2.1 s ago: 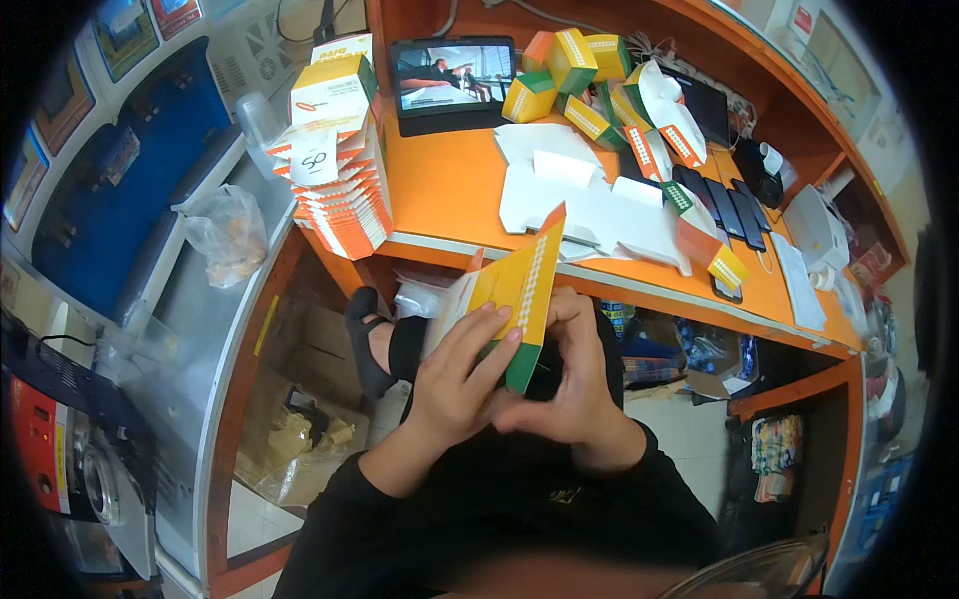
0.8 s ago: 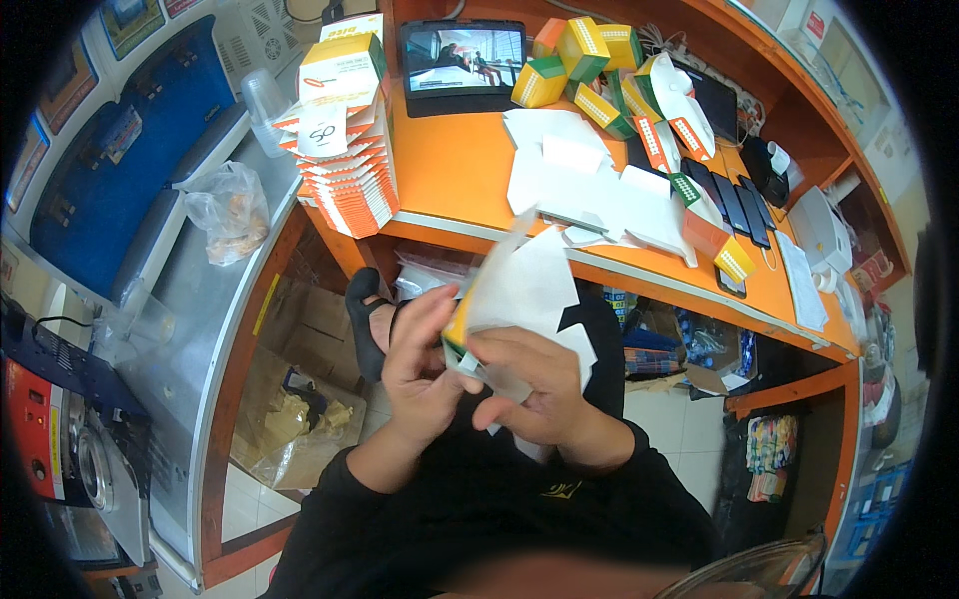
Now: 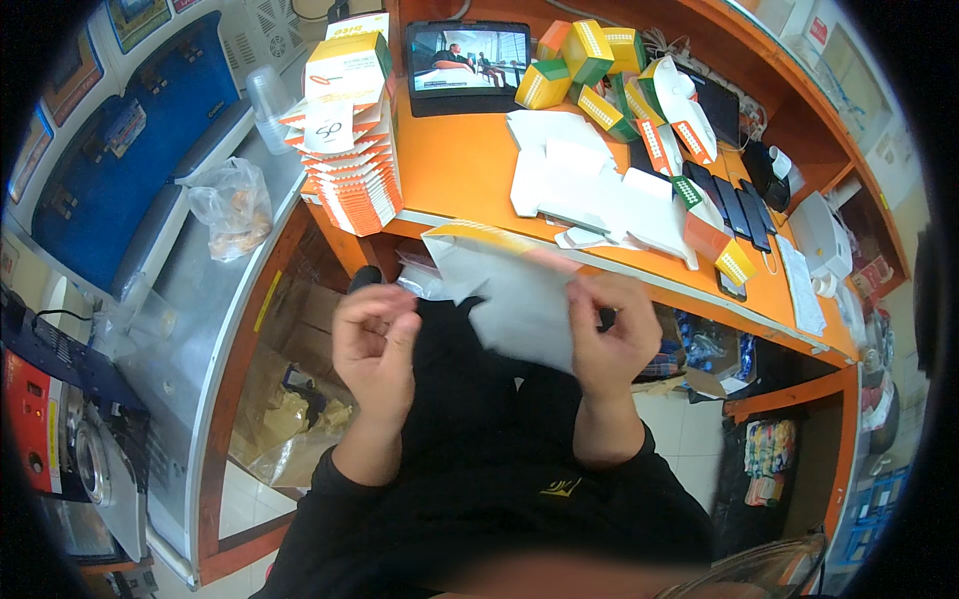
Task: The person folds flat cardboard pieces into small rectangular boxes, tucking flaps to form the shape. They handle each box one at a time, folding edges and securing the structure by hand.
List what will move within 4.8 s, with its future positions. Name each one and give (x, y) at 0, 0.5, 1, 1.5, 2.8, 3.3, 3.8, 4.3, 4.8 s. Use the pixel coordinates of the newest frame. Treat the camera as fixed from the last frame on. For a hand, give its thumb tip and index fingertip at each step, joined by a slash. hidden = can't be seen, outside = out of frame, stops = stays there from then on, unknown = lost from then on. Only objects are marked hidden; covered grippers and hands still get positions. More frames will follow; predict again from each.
yellow, green and orange cardboard box: (512, 292) (458, 272) (461, 296) (473, 274) (532, 283) (543, 367) (502, 293) (468, 290) (426, 317)
left hand: (427, 325)/(400, 293) (446, 315)/(444, 298) (458, 322)/(462, 303) (414, 307)/(425, 287) (478, 355)/(473, 329) (470, 340)/(465, 332) (473, 347)/(454, 292) (432, 337)/(440, 317) (439, 327)/(441, 306)
right hand: (562, 294)/(571, 287) (491, 335)/(491, 320) (477, 332)/(473, 313) (543, 305)/(512, 293) (513, 333)/(526, 315) (493, 346)/(503, 309) (484, 364)/(472, 346) (520, 310)/(523, 301) (474, 363)/(479, 348)

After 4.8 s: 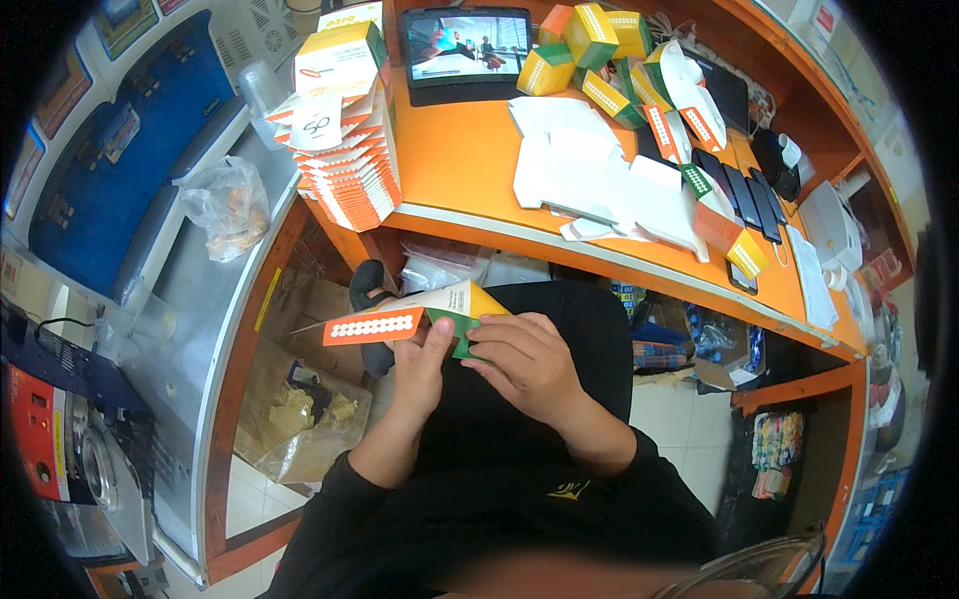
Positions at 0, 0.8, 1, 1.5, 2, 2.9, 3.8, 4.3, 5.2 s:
yellow, green and orange cardboard box: (427, 314) (406, 355) (414, 362) (458, 350) (460, 358) (455, 365) (435, 356) (489, 350) (503, 349)
left hand: (440, 325)/(443, 302) (462, 344)/(442, 308) (480, 355)/(459, 314) (484, 369)/(485, 362) (458, 343)/(460, 328) (470, 364)/(467, 355) (502, 377)/(490, 346) (445, 337)/(440, 335) (469, 349)/(467, 343)
right hand: (477, 361)/(482, 347) (480, 355)/(482, 338) (486, 355)/(482, 332) (481, 353)/(475, 333) (482, 352)/(490, 341) (480, 371)/(488, 359) (485, 353)/(485, 326) (530, 307)/(557, 288) (490, 348)/(487, 341)

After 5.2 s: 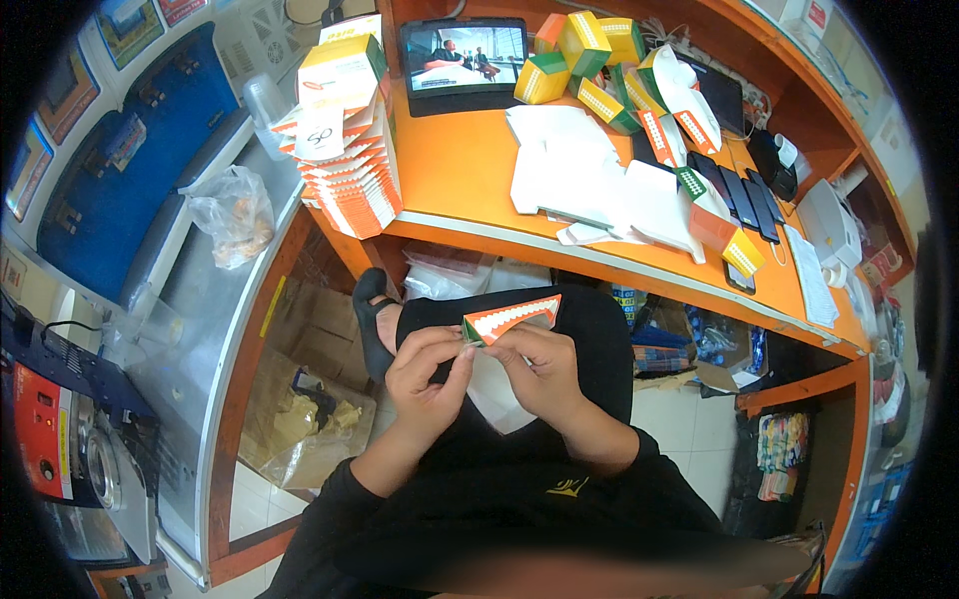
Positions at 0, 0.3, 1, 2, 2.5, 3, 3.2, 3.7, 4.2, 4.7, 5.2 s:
yellow, green and orange cardboard box: (502, 352) (524, 332) (480, 412) (487, 333) (510, 377) (582, 303) (720, 189) (728, 169) stops
yellow, green and orange cardboard box: (598, 189) (598, 189) (598, 189) (598, 189) (598, 189) (598, 189) (598, 189) (598, 189) (599, 186) (599, 155) (487, 305)
left hand: (468, 352)/(466, 346) (481, 364)/(477, 342) (465, 365)/(462, 349) (464, 411)/(431, 299) (488, 381)/(470, 323) (459, 364)/(444, 324) (439, 360)/(431, 318) (463, 367)/(459, 334) (475, 369)/(470, 334) (481, 366)/(465, 317) (475, 369)/(459, 314)
right hand: (489, 351)/(485, 344) (491, 354)/(491, 341) (492, 372)/(496, 366) (507, 351)/(496, 316) (521, 342)/(515, 339) (625, 286)/(619, 284) (753, 191)/(754, 176) (575, 221)/(572, 207) (584, 204)/(576, 192) (599, 184)/(590, 165) (453, 395)/(473, 318)

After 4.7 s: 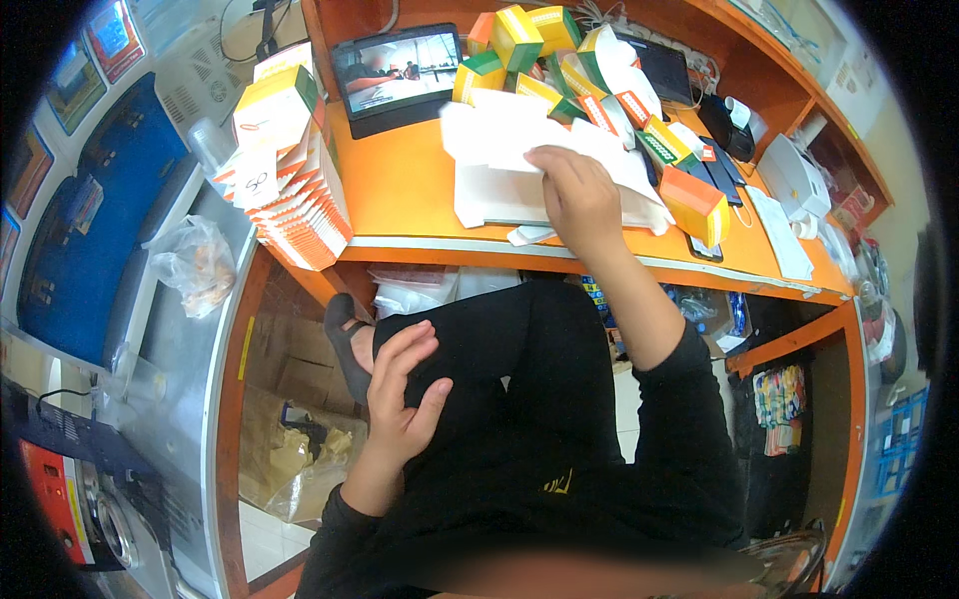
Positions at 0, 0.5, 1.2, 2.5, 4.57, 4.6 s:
yellow, green and orange cardboard box: (539, 150) (444, 321) (438, 333) stops
left hand: (449, 380)/(424, 335) (444, 383)/(416, 334) (413, 390)/(404, 386) (429, 412)/(379, 359) (419, 380)/(421, 357) (415, 377)/(418, 354)
right hand: (541, 180)/(528, 163) (422, 415)/(427, 337) (430, 398)/(421, 383) (434, 441)/(408, 407) (442, 382)/(431, 360) (440, 386)/(428, 363)

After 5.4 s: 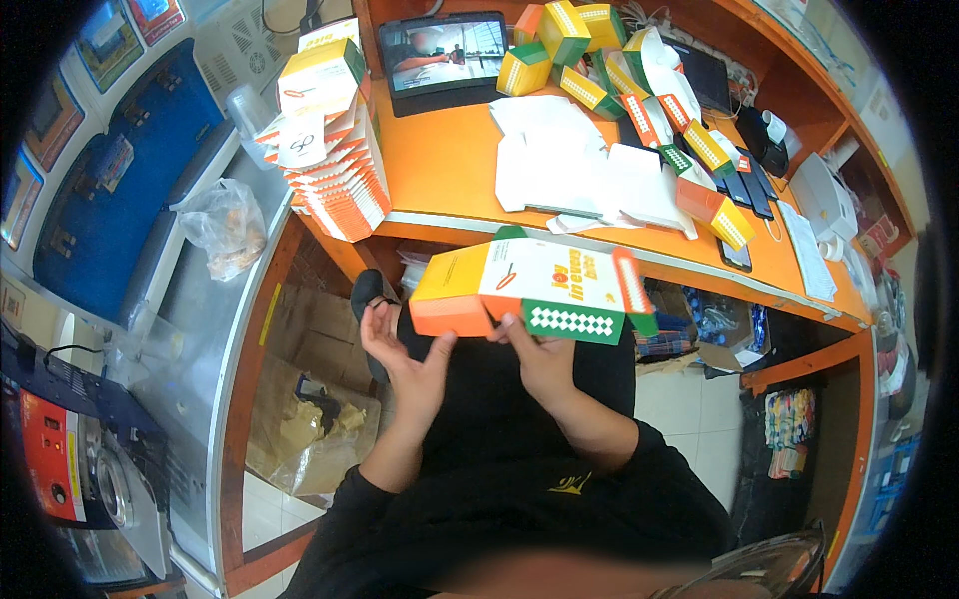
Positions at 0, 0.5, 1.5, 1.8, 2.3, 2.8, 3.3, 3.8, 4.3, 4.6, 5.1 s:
yellow, green and orange cardboard box: (517, 289) (547, 345) (518, 302) (513, 310) (489, 300) (430, 335) (419, 361) (440, 331) (458, 346) (475, 359) (454, 366)
left hand: (445, 329)/(386, 305) (456, 351)/(450, 342) (464, 351)/(447, 310) (465, 348)/(462, 319) (480, 352)/(479, 340) (435, 335)/(428, 310) (454, 344)/(444, 315) (502, 386)/(499, 371) (404, 335)/(415, 332) (442, 336)/(445, 332) (460, 351)/(461, 348)
right hand: (506, 318)/(503, 313) (498, 341)/(496, 332) (481, 354)/(471, 339) (480, 353)/(475, 332) (548, 294)/(543, 272) (485, 357)/(486, 342) (473, 358)/(470, 341) (461, 361)/(455, 341) (471, 363)/(462, 352) (476, 349)/(483, 339) (468, 369)/(481, 356)

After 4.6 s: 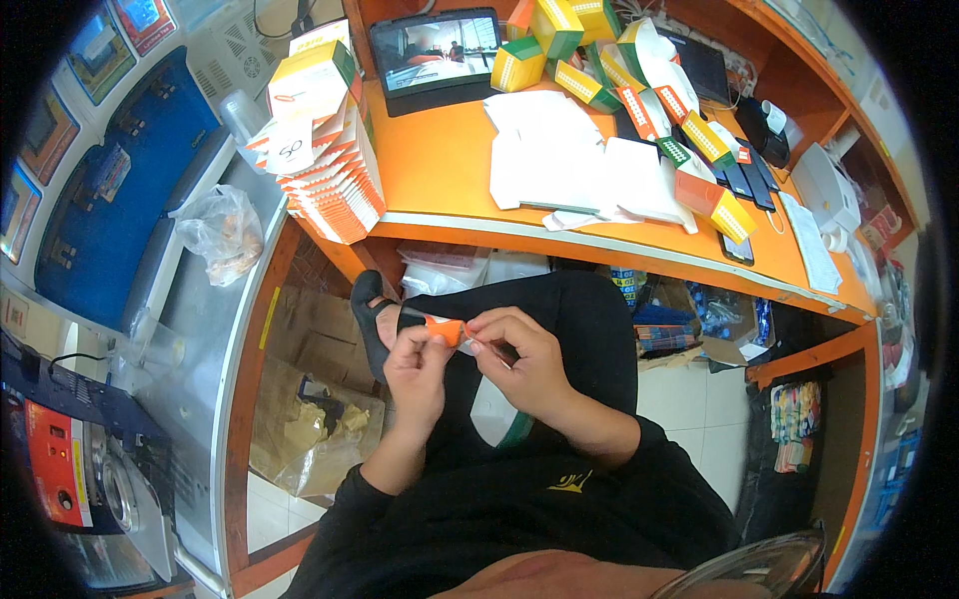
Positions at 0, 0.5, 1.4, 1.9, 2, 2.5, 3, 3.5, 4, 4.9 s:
yellow, green and orange cardboard box: (472, 359) (450, 367) (501, 354) (499, 360) (498, 352) (518, 333) (475, 370) (481, 370) (475, 332) (509, 351)
left hand: (439, 336)/(442, 333) (456, 352)/(457, 348) (456, 346)/(451, 343) (464, 352)/(458, 354) (464, 351)/(458, 353) (479, 363)/(471, 354) (433, 335)/(423, 323) (416, 382)/(424, 314) (478, 390)/(438, 297) (460, 347)/(453, 313)
right hand: (472, 350)/(479, 339) (464, 370)/(477, 356) (520, 307)/(538, 294) (486, 349)/(482, 343) (485, 355)/(479, 349) (484, 350)/(487, 342) (497, 363)/(496, 349) (552, 317)/(548, 325) (497, 326)/(506, 282) (544, 293)/(538, 289)

